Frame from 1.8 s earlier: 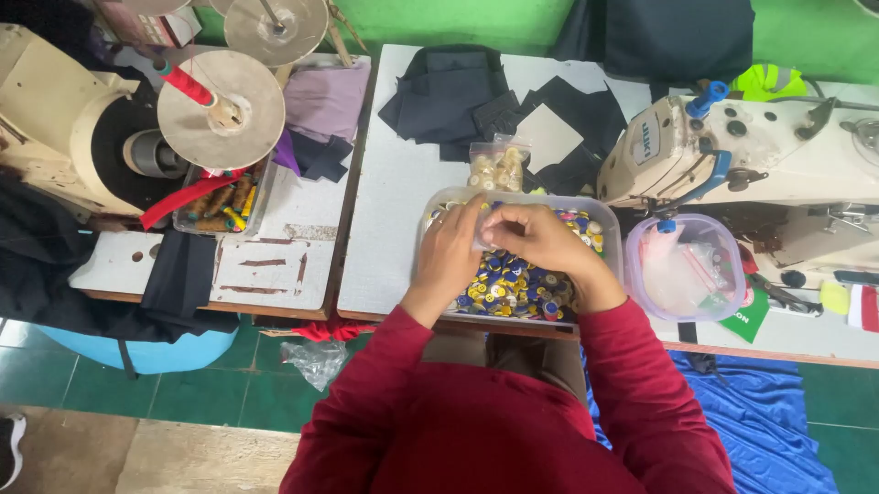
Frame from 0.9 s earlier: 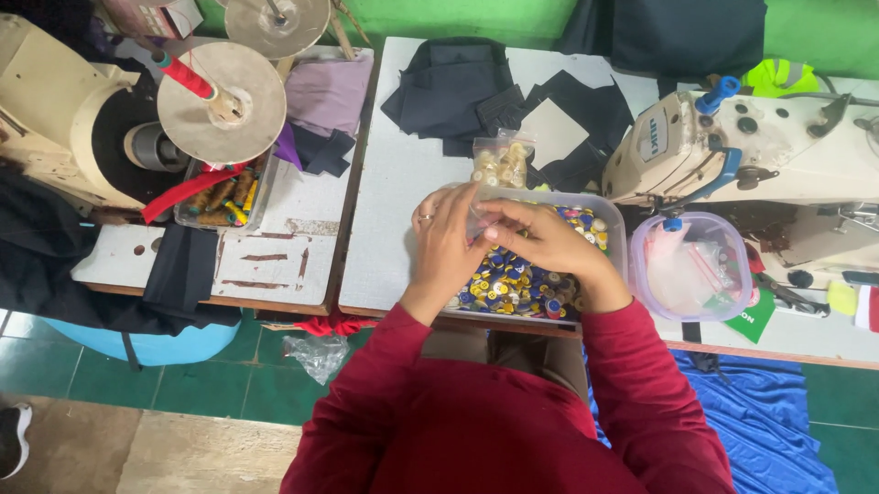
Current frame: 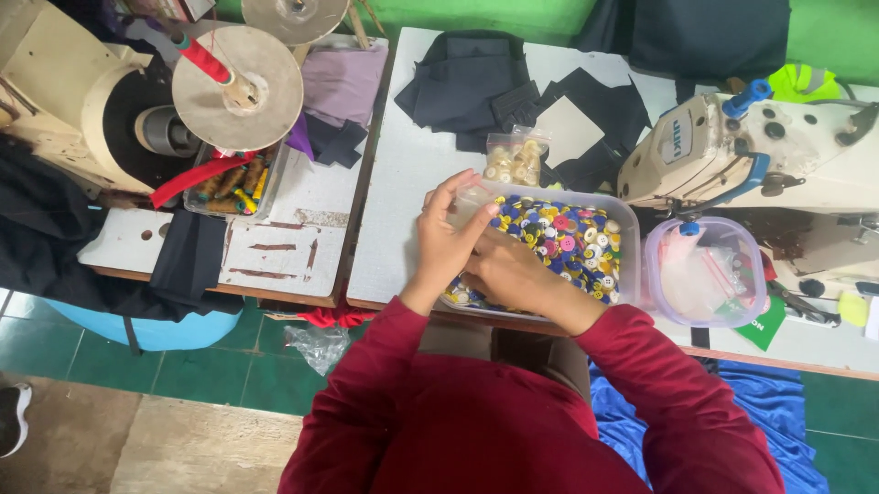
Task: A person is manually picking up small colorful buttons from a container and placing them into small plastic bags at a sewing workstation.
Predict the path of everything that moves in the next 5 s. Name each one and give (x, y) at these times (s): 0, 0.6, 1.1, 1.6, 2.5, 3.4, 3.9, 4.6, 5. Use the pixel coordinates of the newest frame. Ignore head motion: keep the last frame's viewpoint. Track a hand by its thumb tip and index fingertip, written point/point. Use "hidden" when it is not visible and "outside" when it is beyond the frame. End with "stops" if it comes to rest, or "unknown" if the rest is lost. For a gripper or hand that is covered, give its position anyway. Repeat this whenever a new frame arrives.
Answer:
small clear plastic bag: (471, 204) (498, 213) (494, 212) (472, 199) (470, 199) (497, 214) (491, 207) (471, 202) (490, 214)
left hand: (498, 210)/(473, 171) (506, 231)/(496, 188) (506, 235)/(498, 190) (495, 212)/(469, 167) (495, 210)/(466, 167) (508, 228)/(505, 189) (504, 221)/(492, 180) (493, 213)/(470, 174) (507, 227)/(499, 186)
right hand: (464, 276)/(462, 266) (535, 204)/(528, 197) (505, 207)/(501, 194) (463, 280)/(459, 278) (476, 268)/(469, 268) (518, 214)/(519, 207) (530, 190)/(534, 186) (483, 275)/(474, 275) (498, 210)/(504, 202)

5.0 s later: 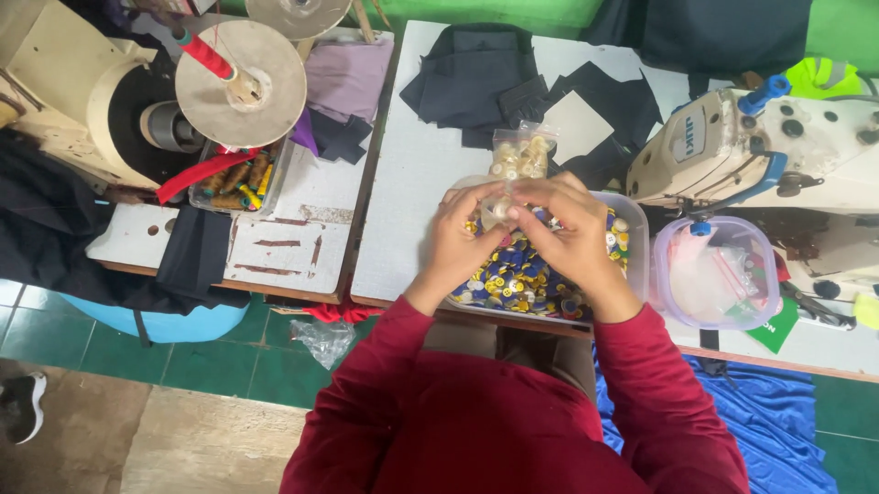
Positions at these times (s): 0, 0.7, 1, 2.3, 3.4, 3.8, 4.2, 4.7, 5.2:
left hand: (513, 224)/(506, 183) (507, 215)/(488, 170) (506, 211)/(488, 170) (507, 216)/(489, 175) (514, 223)/(503, 180) (501, 213)/(489, 172) (503, 213)/(488, 173) (502, 215)/(488, 174) (512, 223)/(503, 182)
right hand: (504, 207)/(510, 199) (477, 284)/(467, 284) (508, 270)/(489, 268) (542, 226)/(533, 220) (534, 196)/(514, 193) (525, 228)/(517, 225) (477, 299)/(471, 298) (480, 296)/(479, 292) (513, 209)/(520, 213)

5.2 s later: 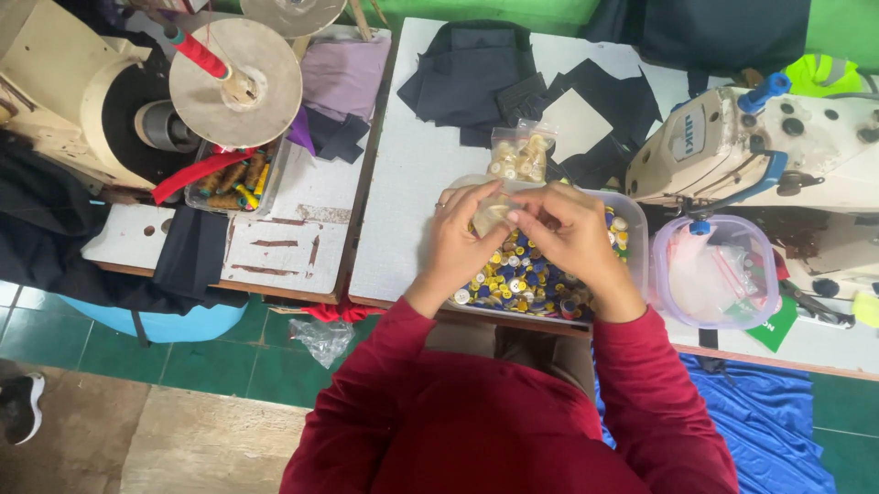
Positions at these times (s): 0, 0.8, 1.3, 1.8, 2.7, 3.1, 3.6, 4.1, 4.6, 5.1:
left hand: (511, 223)/(501, 181) (507, 213)/(492, 174) (510, 216)/(496, 177) (507, 216)/(492, 174) (507, 214)/(491, 175) (510, 215)/(494, 177) (510, 218)/(499, 180) (509, 218)/(500, 180) (509, 223)/(503, 184) (499, 210)/(484, 174)
right hand: (511, 209)/(518, 213) (520, 239)/(513, 239) (534, 207)/(536, 201) (483, 286)/(482, 278) (519, 242)/(515, 231) (532, 217)/(528, 198) (533, 224)/(523, 216) (539, 216)/(530, 211) (523, 205)/(520, 195) (520, 233)/(516, 228)

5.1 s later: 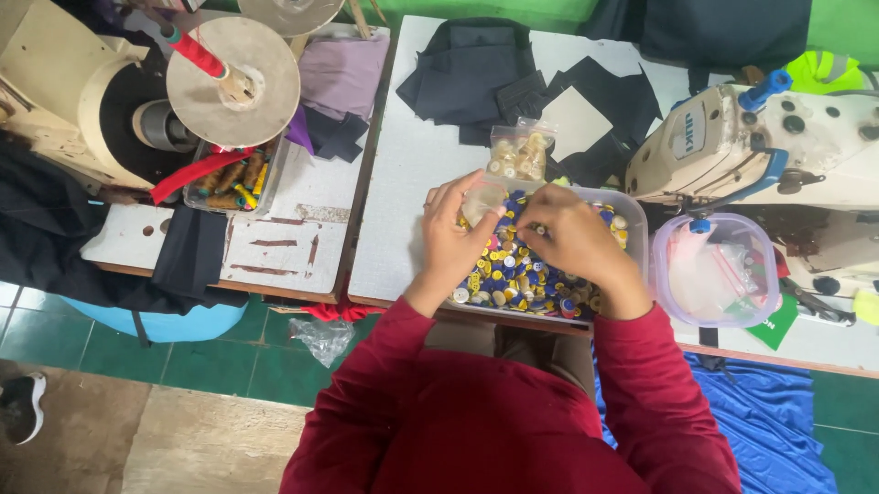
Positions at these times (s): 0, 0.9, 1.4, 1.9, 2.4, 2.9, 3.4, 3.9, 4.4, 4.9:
right hand: (520, 232)/(516, 227) (528, 221)/(524, 215) (508, 252)/(495, 246) (470, 298)/(468, 296) (488, 296)/(480, 291) (501, 264)/(506, 262) (517, 196)/(522, 189) (529, 207)/(525, 202) (480, 283)/(478, 285) (513, 202)/(516, 188)

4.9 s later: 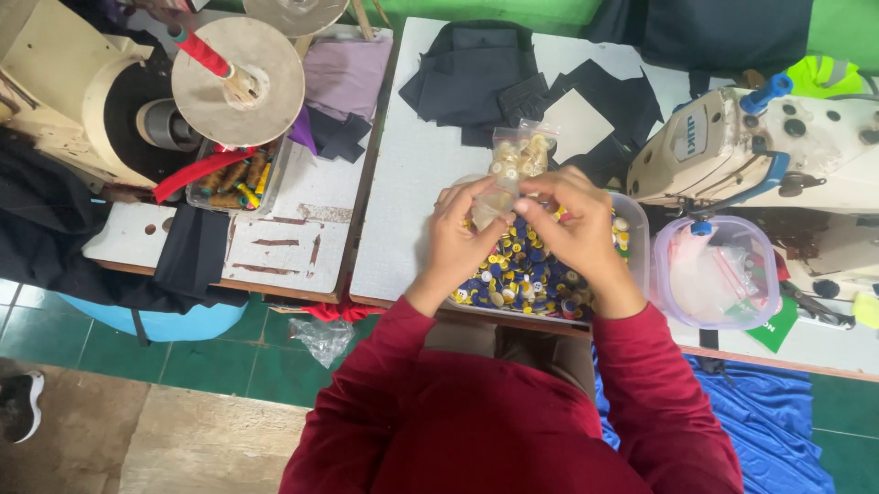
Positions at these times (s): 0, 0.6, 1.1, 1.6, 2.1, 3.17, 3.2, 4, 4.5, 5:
left hand: (510, 217)/(496, 177) (500, 208)/(479, 171) (501, 209)/(480, 172) (501, 208)/(481, 171) (501, 209)/(481, 172) (511, 220)/(498, 179) (510, 221)/(499, 179) (501, 212)/(483, 173) stops
right hand: (515, 202)/(518, 188) (520, 241)/(507, 245) (509, 261)/(501, 253) (500, 244)/(496, 249) (508, 250)/(496, 252) (515, 206)/(513, 195) (511, 206)/(506, 197) (511, 254)/(512, 248) (530, 236)/(520, 231) (521, 243)/(517, 239)

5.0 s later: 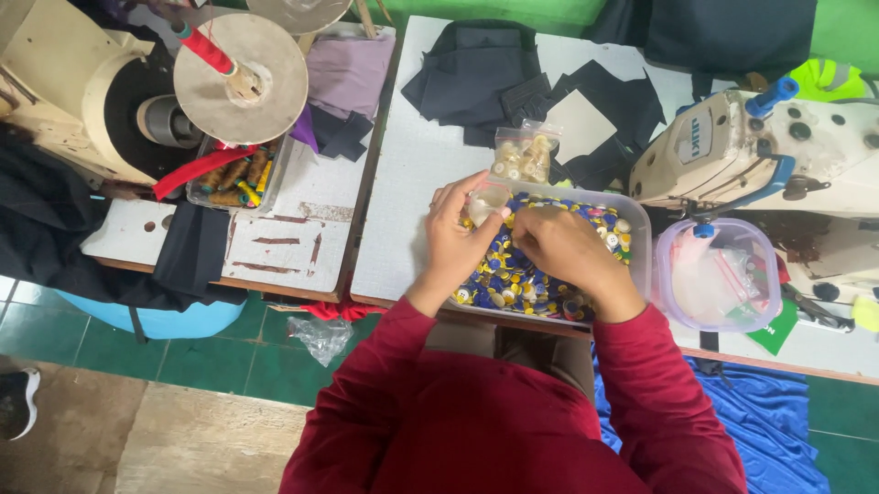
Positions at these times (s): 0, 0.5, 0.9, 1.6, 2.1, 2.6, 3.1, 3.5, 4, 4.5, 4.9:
left hand: (505, 211)/(487, 174) (505, 212)/(488, 173) (504, 212)/(489, 173) (506, 211)/(488, 173) (502, 212)/(487, 173) (519, 231)/(513, 187) (518, 220)/(504, 178) (508, 214)/(494, 174) stops
right hand: (524, 243)/(520, 239) (490, 274)/(487, 265) (498, 276)/(496, 273) (498, 265)/(494, 264) (506, 258)/(509, 260) (514, 206)/(524, 191) (570, 236)/(568, 216) (545, 236)/(532, 221) (521, 250)/(512, 242) (518, 265)/(521, 265) (553, 247)/(540, 249)

